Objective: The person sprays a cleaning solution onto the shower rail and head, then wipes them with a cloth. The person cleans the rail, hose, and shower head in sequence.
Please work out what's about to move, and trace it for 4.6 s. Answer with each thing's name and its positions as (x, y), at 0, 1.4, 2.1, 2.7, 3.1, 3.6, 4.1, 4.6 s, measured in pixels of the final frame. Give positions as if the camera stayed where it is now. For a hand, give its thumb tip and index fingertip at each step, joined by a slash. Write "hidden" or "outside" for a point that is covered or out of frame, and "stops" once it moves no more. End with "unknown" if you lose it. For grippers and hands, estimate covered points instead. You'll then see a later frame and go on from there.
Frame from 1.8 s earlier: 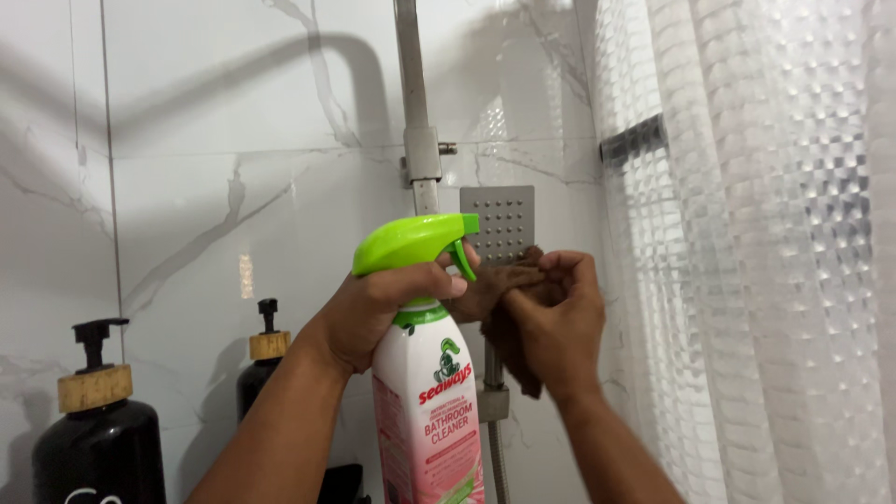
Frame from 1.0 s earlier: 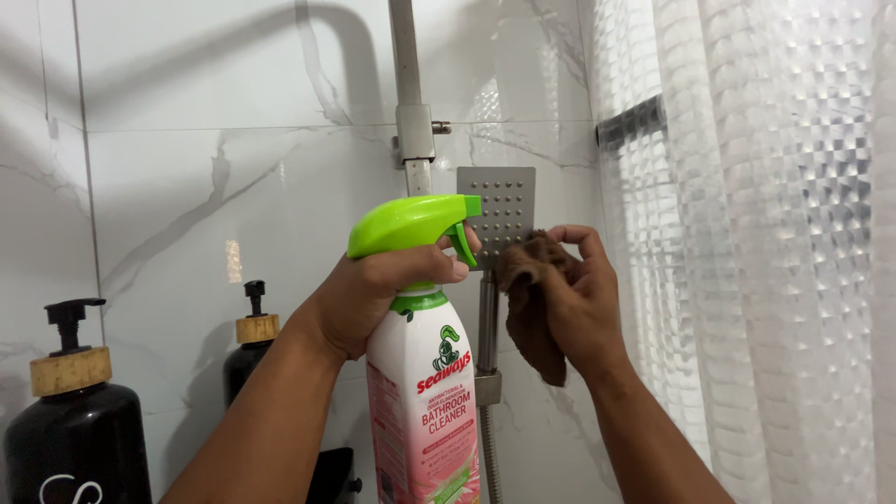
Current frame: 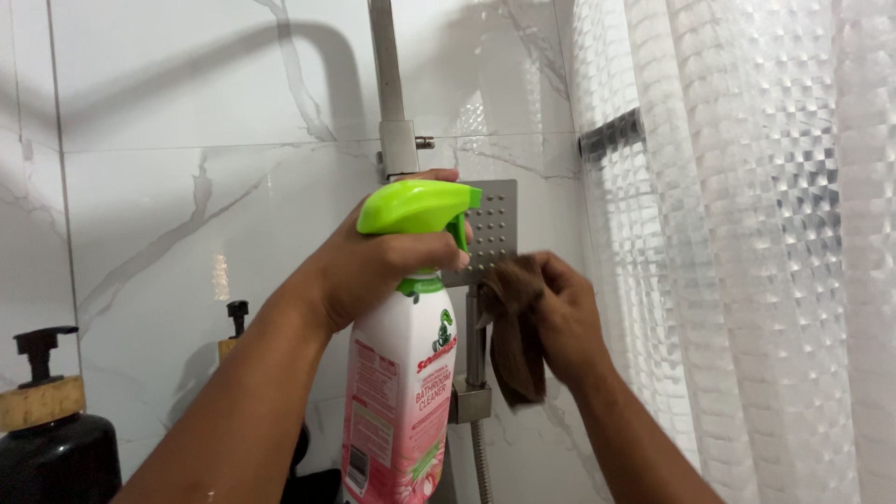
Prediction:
brown cloth: (514, 319) (521, 292) (572, 319) (540, 283) (507, 291) (495, 310) (532, 295) (530, 286)
left hand: (455, 255)/(464, 180) (469, 249)/(481, 171) (461, 250)/(463, 168) (448, 246)/(453, 230) (439, 259)/(440, 185) (438, 264)/(445, 193) (445, 254)/(453, 235) (442, 241)/(444, 224)
right hand: (517, 273)/(509, 274) (527, 227)/(519, 235) (597, 283)/(564, 299) (537, 321)/(527, 260) (467, 330)/(463, 292) (469, 366)/(462, 330) (491, 335)/(484, 296) (487, 322)/(477, 279)

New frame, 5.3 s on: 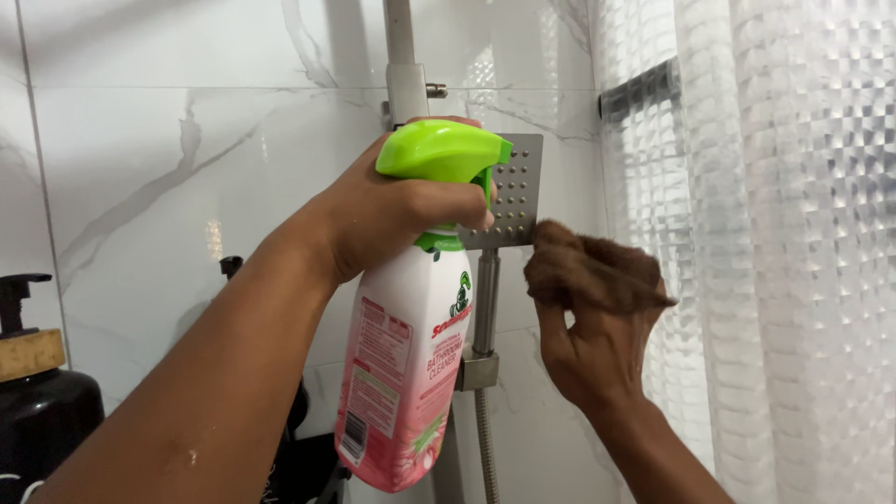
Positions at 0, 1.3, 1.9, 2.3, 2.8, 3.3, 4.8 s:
pink and white spray bottle with green trigger: (409, 305) (410, 309) (405, 308) (398, 309) (403, 312) (407, 311) (400, 322)
brown cloth: (591, 270) (534, 259) (549, 242) (545, 252) (524, 244) (525, 248) (562, 279)
left hand: (480, 214)/(490, 189) (475, 218)/(475, 211) (473, 218)/(478, 210) (466, 216)/(469, 206) (474, 219)/(483, 217) (478, 222)/(484, 214) (475, 230)/(477, 221)
right hand: (535, 284)/(527, 276) (499, 284)/(491, 260) (501, 272)/(494, 243) (488, 274)/(485, 237) (489, 278)/(483, 234) (476, 283)/(475, 243) (498, 294)/(522, 269)

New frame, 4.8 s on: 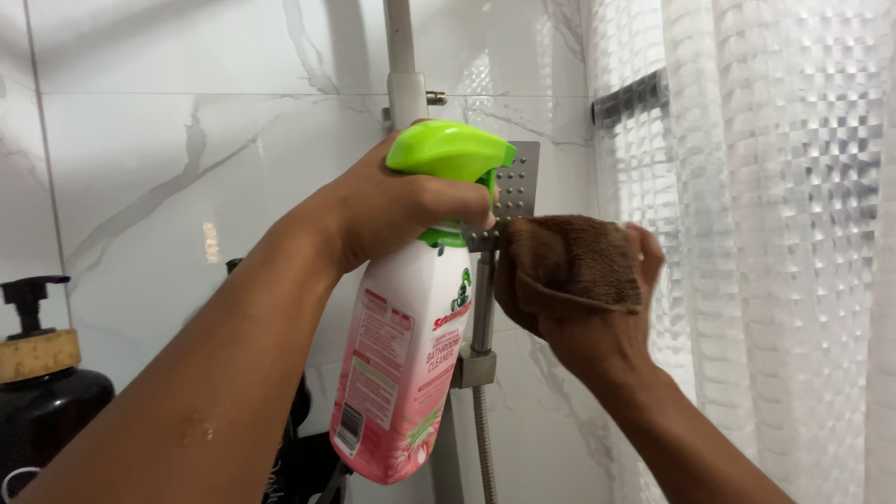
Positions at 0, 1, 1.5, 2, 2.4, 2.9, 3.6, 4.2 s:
brown cloth: (564, 269) (545, 278) (535, 275) (546, 294) (533, 284) (537, 266) (537, 290) (486, 303)
left hand: (483, 213)/(485, 207) (471, 220)/(474, 210) (477, 223)/(482, 210) (466, 229)/(472, 211) (482, 214)/(487, 205) (493, 216)/(500, 206) (480, 221)/(488, 208) (478, 217)/(483, 207)
right hand: (502, 284)/(526, 259) (480, 286)/(497, 297) (482, 289)/(489, 266) (483, 300)/(505, 292) (483, 293)/(508, 257) (493, 295)/(506, 245) (490, 264)/(511, 263) (451, 362)/(476, 263)

